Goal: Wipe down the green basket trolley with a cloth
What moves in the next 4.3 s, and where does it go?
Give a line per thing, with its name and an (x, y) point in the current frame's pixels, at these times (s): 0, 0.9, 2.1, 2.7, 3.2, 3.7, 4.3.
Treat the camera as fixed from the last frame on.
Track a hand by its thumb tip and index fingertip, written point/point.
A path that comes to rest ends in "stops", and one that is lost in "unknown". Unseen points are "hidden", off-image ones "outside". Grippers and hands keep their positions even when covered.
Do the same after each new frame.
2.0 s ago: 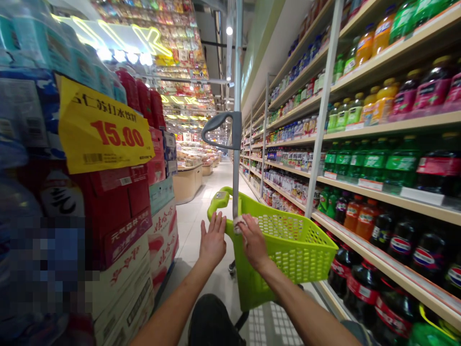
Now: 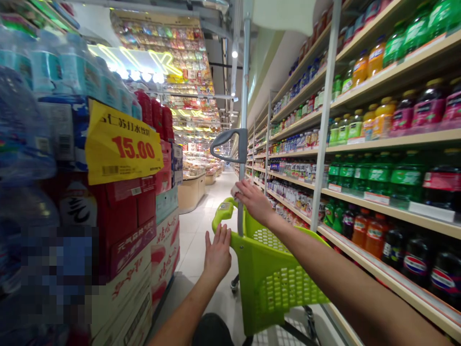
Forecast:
small whitish cloth: (236, 192) (238, 221) (281, 249) (283, 249) (269, 244) (263, 242) (248, 239)
right hand: (242, 201)/(233, 197) (243, 227)/(234, 224) (285, 259)/(274, 247) (288, 258)/(279, 247) (275, 257)/(266, 241) (270, 256)/(260, 239) (257, 253)/(247, 238)

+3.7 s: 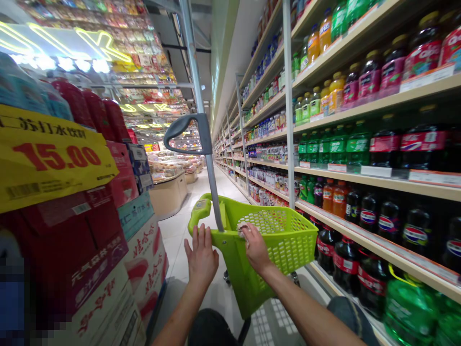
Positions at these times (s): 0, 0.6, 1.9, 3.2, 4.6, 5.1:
small whitish cloth: (243, 230) (226, 231) (248, 233) (232, 264) (248, 259) (258, 241)
right hand: (250, 241)/(239, 228) (237, 242)/(226, 230) (258, 245)/(246, 232) (234, 271)/(225, 265) (258, 262)/(244, 256) (270, 253)/(256, 240)

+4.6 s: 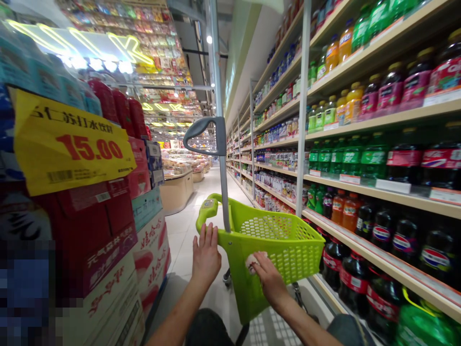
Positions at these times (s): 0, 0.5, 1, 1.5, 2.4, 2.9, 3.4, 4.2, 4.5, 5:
green basket trolley: (261, 250) (260, 250) (259, 251) (255, 248) (224, 242) (219, 247) (226, 247) (243, 241) (243, 240) (248, 241)
small whitish cloth: (251, 262) (263, 246) (261, 234) (253, 231) (247, 197) (249, 198) (253, 187) (269, 225) (258, 234) (282, 223)
left hand: (213, 250)/(216, 226) (213, 249)/(216, 226) (215, 239)/(217, 228) (219, 237)/(217, 232) (245, 237)/(236, 234) (249, 243)/(243, 239) (252, 243)/(245, 242) (256, 244)/(252, 229) (252, 242)/(247, 232) (258, 235)/(252, 219)
right hand: (262, 266)/(248, 258) (274, 259)/(261, 244) (271, 250)/(261, 235) (256, 237)/(247, 228) (250, 201)/(244, 194) (253, 203)/(244, 204) (256, 190)/(246, 183) (272, 228)/(263, 223) (266, 246)/(255, 236) (285, 226)/(277, 222)

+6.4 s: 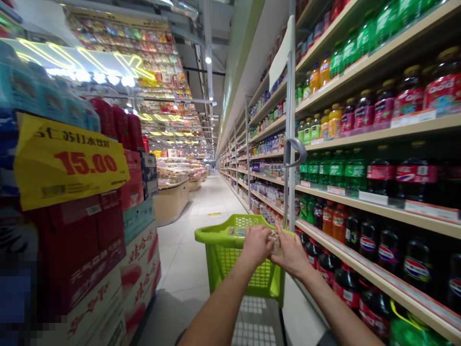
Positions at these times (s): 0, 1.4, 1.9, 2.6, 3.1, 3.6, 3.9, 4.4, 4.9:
small whitish cloth: (274, 240) (246, 233) (249, 232) (256, 232) (249, 233) (232, 230) (213, 230) (214, 230) (258, 234)
left hand: (272, 241)/(272, 238) (241, 234)/(244, 230) (248, 235)/(250, 231) (257, 233)/(258, 233) (250, 232)/(251, 231) (231, 233)/(234, 230) (219, 233)/(221, 229) (216, 233)/(219, 229) (256, 237)/(258, 233)
right hand: (272, 252)/(273, 225) (270, 246)/(265, 234) (278, 245)/(272, 232) (279, 243)/(273, 229) (278, 244)/(274, 228) (281, 245)/(276, 231) stops

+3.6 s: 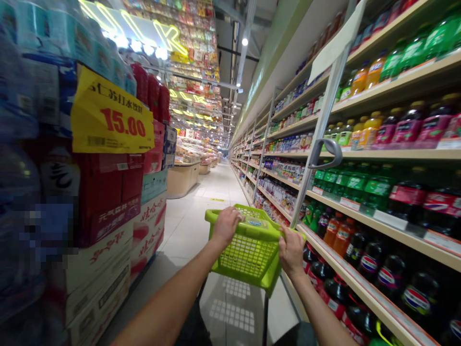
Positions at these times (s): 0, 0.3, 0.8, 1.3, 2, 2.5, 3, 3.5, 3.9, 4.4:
small whitish cloth: (238, 213) (221, 209) (222, 209) (262, 222) (263, 223) (294, 229) (299, 226) (297, 226) (289, 226) (295, 226)
left hand: (237, 215)/(240, 214) (226, 213)/(228, 210) (223, 212)/(226, 209) (259, 224)/(262, 222) (265, 239)/(263, 211) (250, 238)/(247, 218) (250, 235)/(246, 217) stops
right hand: (282, 238)/(280, 224) (282, 239)/(279, 226) (280, 239)/(278, 226) (283, 239)/(281, 227) (265, 229)/(266, 214) (295, 233)/(290, 226) (304, 231)/(298, 225) (301, 232)/(295, 224) (293, 235)/(288, 225) (297, 238)/(291, 226)

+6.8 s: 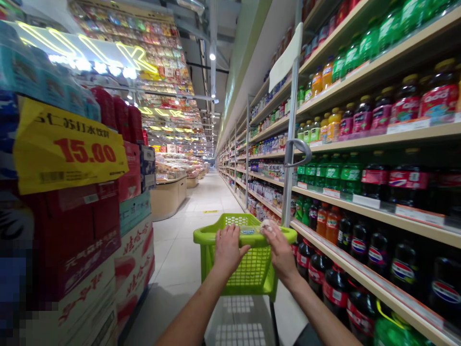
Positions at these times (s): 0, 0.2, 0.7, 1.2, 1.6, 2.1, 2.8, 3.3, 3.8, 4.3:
small whitish cloth: (266, 228) (266, 227) (273, 226) (267, 227) (271, 226) (238, 226) (260, 229) (270, 225) (263, 224) (245, 228)
left hand: (248, 245)/(240, 228) (248, 246)/(240, 228) (234, 242)/(225, 228) (229, 242)/(224, 230) (231, 242)/(224, 229) (231, 245)/(224, 235) (235, 244)/(226, 236) stops
right hand: (275, 242)/(264, 230) (274, 239)/(264, 229) (275, 236)/(266, 226) (271, 234)/(262, 226) (275, 236)/(266, 231) (235, 236)/(231, 227) (268, 237)/(259, 226) (272, 231)/(264, 222) (267, 233)/(257, 224) (258, 239)/(246, 230)

